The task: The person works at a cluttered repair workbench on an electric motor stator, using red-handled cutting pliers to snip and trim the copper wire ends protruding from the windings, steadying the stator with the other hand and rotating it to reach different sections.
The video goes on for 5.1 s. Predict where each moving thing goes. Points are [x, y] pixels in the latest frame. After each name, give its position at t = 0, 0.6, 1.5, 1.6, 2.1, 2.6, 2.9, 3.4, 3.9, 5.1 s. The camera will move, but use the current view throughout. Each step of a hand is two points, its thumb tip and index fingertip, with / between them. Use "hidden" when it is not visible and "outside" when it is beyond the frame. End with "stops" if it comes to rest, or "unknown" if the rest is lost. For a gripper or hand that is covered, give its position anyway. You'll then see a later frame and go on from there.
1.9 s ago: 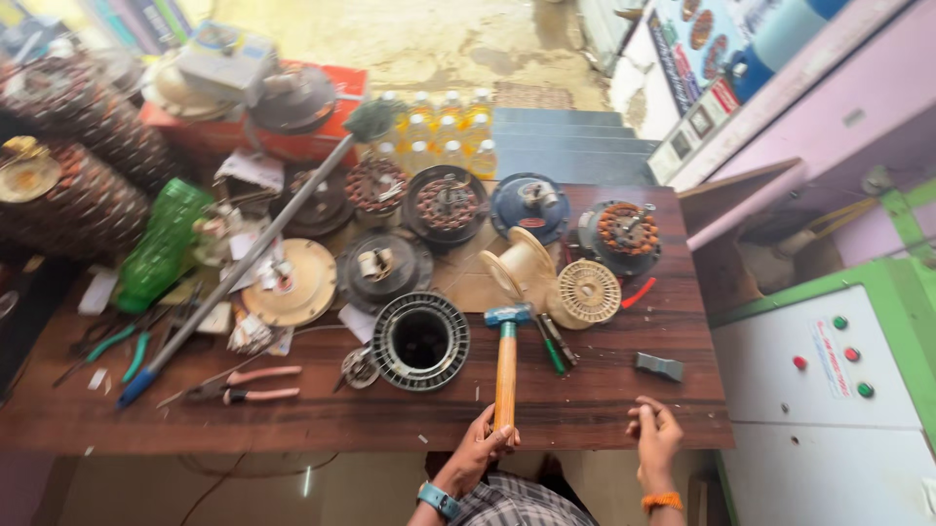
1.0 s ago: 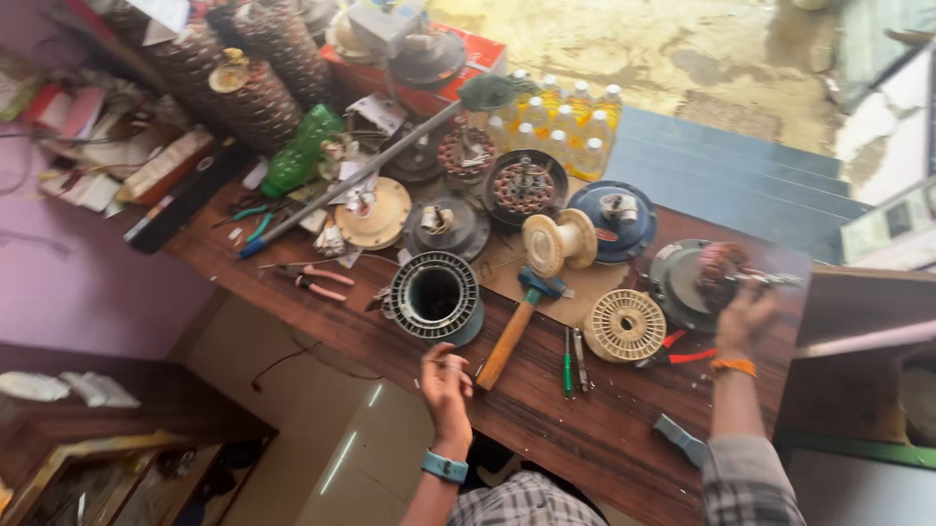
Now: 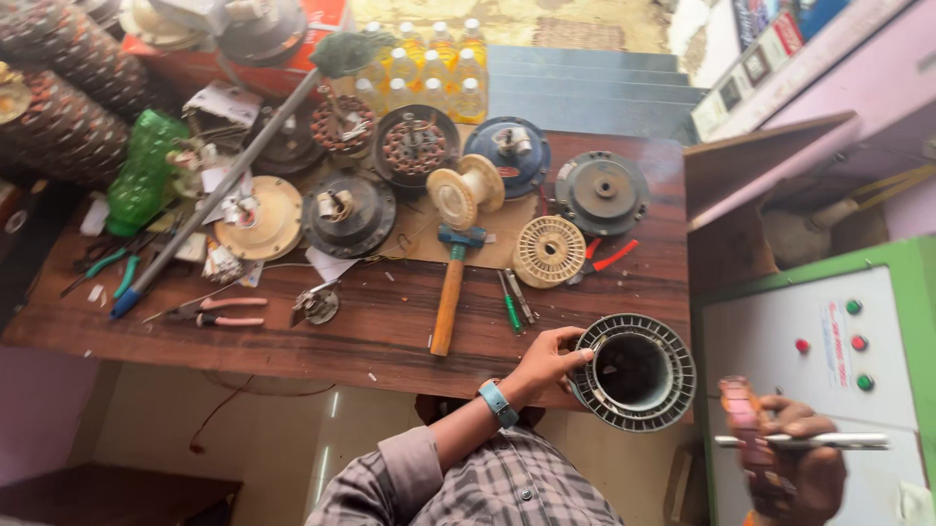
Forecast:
copper-wound stator with shaft: [750, 438] [538, 320] [517, 322] stops
dark slotted plastic spool: [632, 371] [522, 322] [512, 314] stops
red-handled cutting pliers: [601, 257] [601, 257] [601, 257] [601, 257] [601, 257] [601, 257] [601, 257] [572, 257] [596, 310] [595, 325]
small grey-blue block: hidden hidden [567, 389] [534, 413] [359, 291] [366, 270] stops
pair of slim green and silver tools: [515, 300] [515, 300] [464, 291] [458, 312] [345, 286] [343, 257] [347, 265] stops
left hand: [587, 353]/[595, 337] [497, 291]/[501, 277] [467, 308]/[456, 272] [463, 321]/[454, 288] [348, 292]/[330, 260] [351, 270]/[334, 241] [455, 317]/[464, 310] [497, 344]/[458, 307] [494, 335]/[468, 307] [433, 329]/[446, 341]
right hand: [820, 450]/[772, 436] [543, 325]/[543, 318] [551, 381]/[572, 345] [508, 402]/[518, 371] [360, 301]/[365, 284] [539, 423]/[534, 416] [619, 309]/[614, 305] [584, 266]/[569, 251] [612, 325]/[607, 315] [514, 318]/[519, 309]

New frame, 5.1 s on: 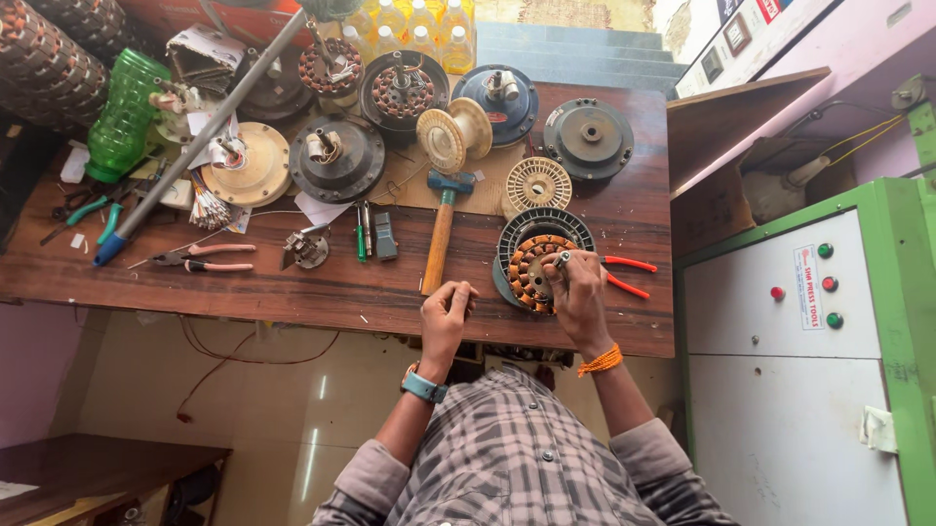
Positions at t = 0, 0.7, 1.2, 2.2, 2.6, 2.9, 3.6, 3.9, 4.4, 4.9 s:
copper-wound stator with shaft: [544, 272] [572, 292] [567, 303] [542, 244] [552, 244] stops
red-handled cutting pliers: [619, 272] [619, 272] [619, 272] [619, 272] [619, 272] [615, 266] [598, 301] [617, 316] [594, 308] [565, 306]
left hand: [464, 283]/[475, 295] [535, 274]/[548, 252] [536, 261]/[557, 271] [447, 293]/[478, 299] [521, 269]/[520, 262] [548, 280]/[545, 257] [546, 268]/[542, 266] [576, 327]/[603, 354] [565, 296]/[563, 273] [580, 246]/[575, 222]
right hand: [549, 265]/[550, 259] [589, 286]/[558, 267] [580, 309]/[552, 290] [553, 233]/[550, 227] [607, 264]/[597, 264] [618, 265]/[620, 254] [604, 296]/[605, 299] [638, 331]/[621, 341] [622, 337]/[621, 306] [600, 330]/[593, 303]

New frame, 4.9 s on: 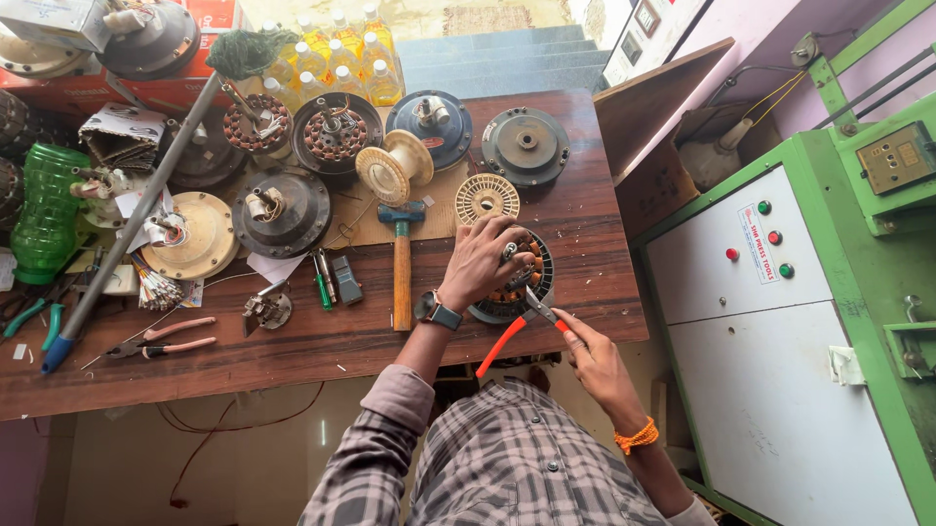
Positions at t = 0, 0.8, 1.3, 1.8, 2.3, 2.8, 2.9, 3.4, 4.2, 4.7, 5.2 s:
red-handled cutting pliers: [531, 319] [534, 324] [532, 322] [528, 324] [520, 323] [531, 317] [531, 316] [526, 312] [540, 321] [545, 321] [551, 318]
left hand: [533, 259]/[525, 236] [531, 265]/[523, 242] [532, 265]/[526, 242] [531, 266]/[521, 241] [526, 269]/[525, 240] [526, 310]/[512, 284] [530, 308]/[518, 275] [525, 302]/[524, 278] [525, 359]/[515, 359] [536, 290]/[528, 270] [526, 293]/[522, 277]
right hand: [568, 335]/[558, 309] [574, 333]/[560, 320] [560, 342]/[550, 319] [566, 338]/[556, 323] [552, 327]/[554, 310] [560, 333]/[550, 318] [555, 333]/[554, 311] [548, 324]/[542, 300] [559, 328]/[547, 314] [556, 330]/[507, 324] [556, 323]/[518, 319]

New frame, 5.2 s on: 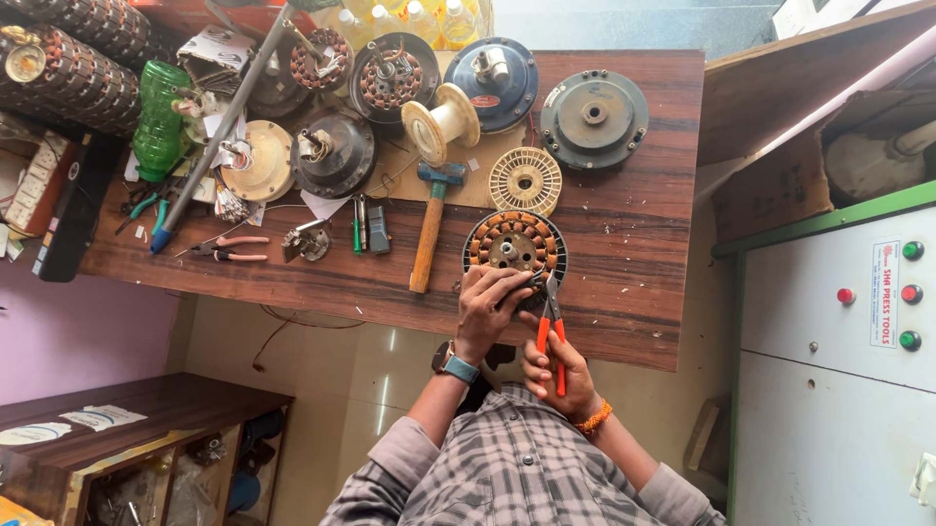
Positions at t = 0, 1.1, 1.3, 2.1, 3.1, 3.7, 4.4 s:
red-handled cutting pliers: [551, 321] [608, 309] [623, 318] [536, 293] [540, 306] [544, 311] [553, 319]
left hand: [528, 290]/[527, 272] [566, 338]/[578, 322] [594, 347]/[604, 357] [520, 285]/[517, 270] [522, 280]/[516, 270] stops
right hand: [558, 328]/[521, 312] [616, 323]/[589, 295] [642, 317]/[637, 288] [569, 299]/[552, 304] [551, 332]/[521, 307] [543, 333]/[519, 309] [559, 322]/[542, 340]

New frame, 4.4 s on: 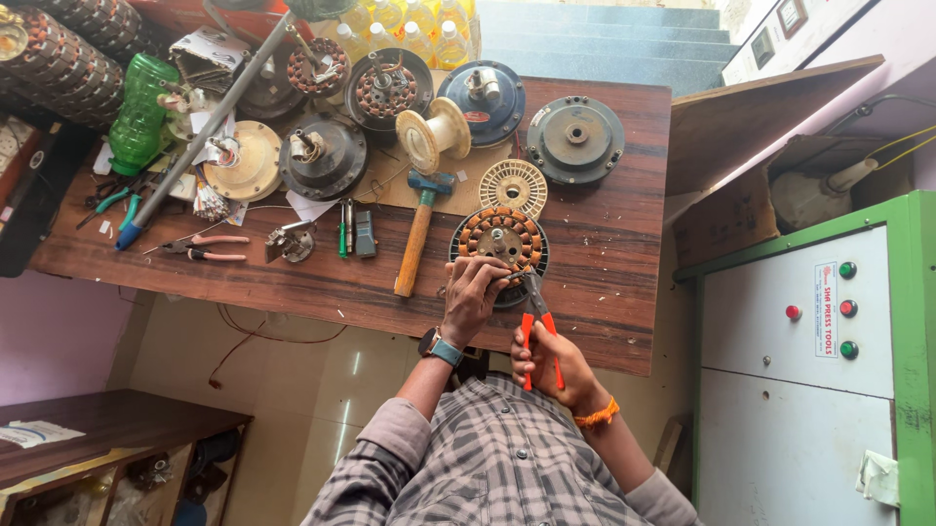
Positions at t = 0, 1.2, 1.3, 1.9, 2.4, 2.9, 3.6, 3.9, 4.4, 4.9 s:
red-handled cutting pliers: [537, 320] [585, 351] [588, 352] [618, 341] [580, 338] [624, 345] [557, 336] [544, 326] [540, 321] [524, 328]
left hand: [509, 279]/[506, 271] [554, 338]/[577, 299] [537, 324]/[567, 300] [522, 263]/[501, 195] [506, 158]/[521, 150] [489, 215]/[507, 238] [436, 205]/[459, 215] [508, 334]/[518, 345] [507, 325]/[505, 354] [435, 246]/[441, 243]
right hand: [542, 323]/[525, 341] [577, 381]/[591, 326] [580, 382]/[590, 333] [636, 359]/[630, 339] [591, 353]/[589, 346] [636, 353]/[625, 345] [577, 345]/[562, 334] [565, 331]/[547, 319] [560, 337]/[554, 317] [549, 343]/[540, 327]

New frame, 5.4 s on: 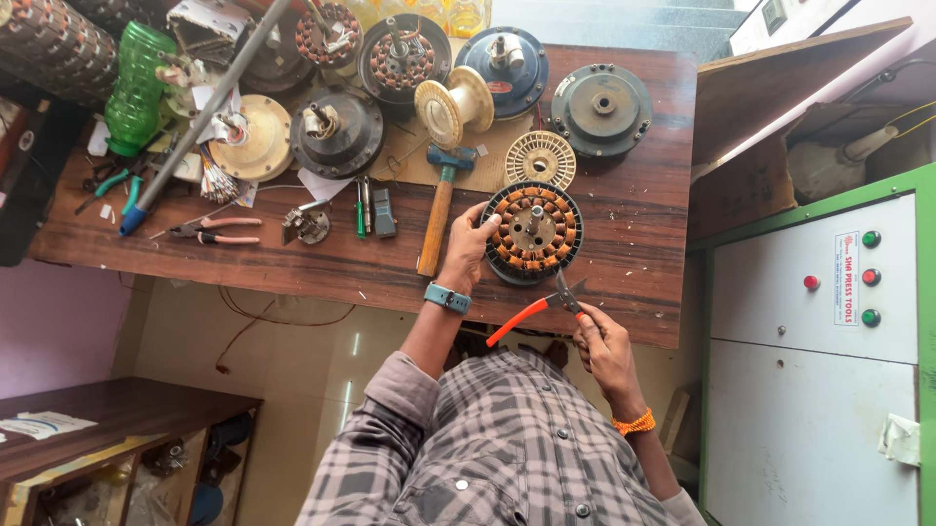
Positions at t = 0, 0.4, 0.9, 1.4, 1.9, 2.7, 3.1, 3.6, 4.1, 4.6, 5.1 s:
red-handled cutting pliers: [556, 305] [551, 300] [549, 305] [536, 301] [556, 297] [531, 300] [533, 304] [524, 302] [529, 300] [531, 293] [589, 319]
left hand: [500, 214]/[501, 200] [535, 238]/[509, 180] [565, 225]/[567, 195] [560, 223]/[566, 195] [561, 224]/[568, 194] [557, 230]/[573, 180] [510, 344]/[500, 346] [495, 299]/[496, 290] [514, 234]/[501, 181] [517, 222]/[522, 187] [523, 302]/[538, 313]
right hand: [583, 318]/[570, 306] [583, 309]/[570, 300] [579, 316]/[564, 308] [551, 298]/[541, 301] [582, 304]/[565, 313] [560, 299]/[556, 298] [556, 306]/[547, 289] [524, 310]/[503, 314] [520, 311]/[519, 320] [522, 305]/[528, 306] [570, 319]/[553, 313]

